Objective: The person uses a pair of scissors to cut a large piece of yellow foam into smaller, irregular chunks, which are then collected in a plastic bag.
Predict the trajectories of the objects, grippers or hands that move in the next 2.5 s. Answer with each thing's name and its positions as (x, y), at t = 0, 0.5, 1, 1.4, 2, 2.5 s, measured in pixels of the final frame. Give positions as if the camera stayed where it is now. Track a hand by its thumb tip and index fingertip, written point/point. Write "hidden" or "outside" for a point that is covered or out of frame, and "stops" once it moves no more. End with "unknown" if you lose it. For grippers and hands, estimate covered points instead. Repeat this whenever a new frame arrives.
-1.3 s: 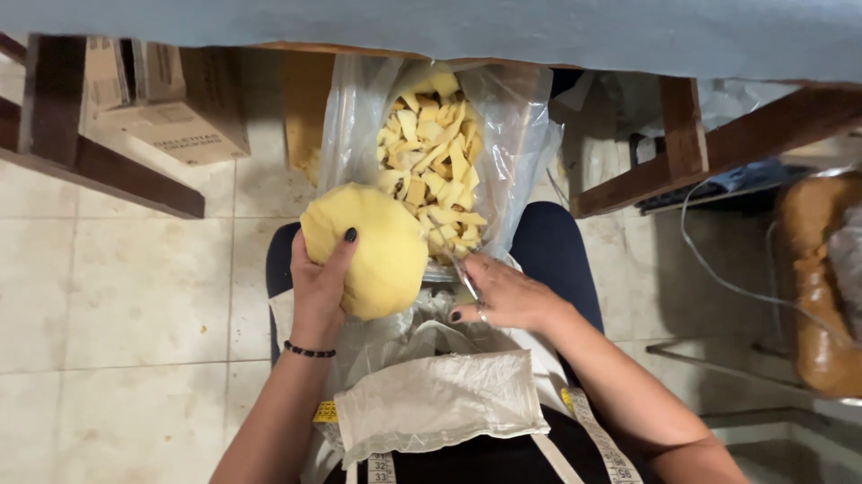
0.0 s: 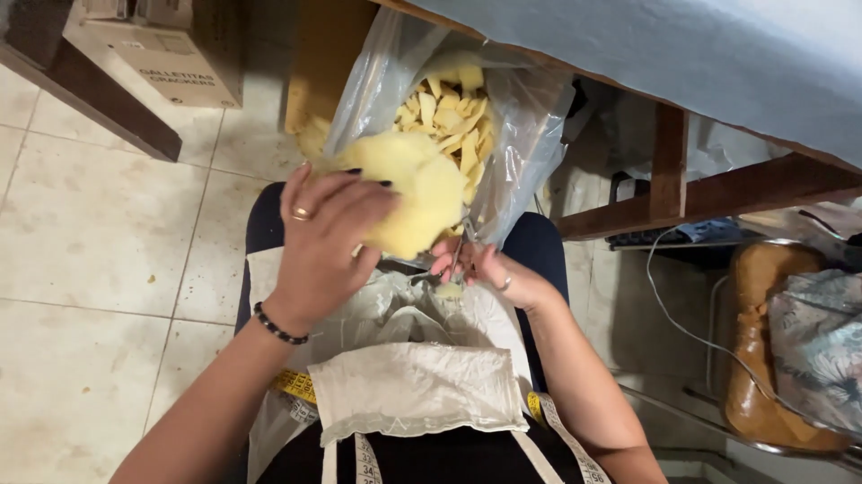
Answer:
large yellow foam piece: (397, 192) (359, 183) (432, 206) (555, 209) (551, 210) (548, 212)
metal scissors: (459, 245) (472, 219) (499, 207) (535, 201) (584, 193) hidden
small yellow foam scrap: (448, 290) (448, 290) (453, 293) (455, 294) (463, 271) (469, 252)
left hand: (383, 216)/(395, 197) (373, 208)/(388, 201) (455, 247)/(467, 251) (437, 296)/(448, 289) (465, 266)/(469, 259) (462, 253)/(459, 263)
right hand: (503, 230)/(436, 256) (478, 247)/(466, 270) (477, 239)/(482, 241) (574, 252)/(548, 244) (571, 251)/(546, 240) (568, 252)/(538, 234)

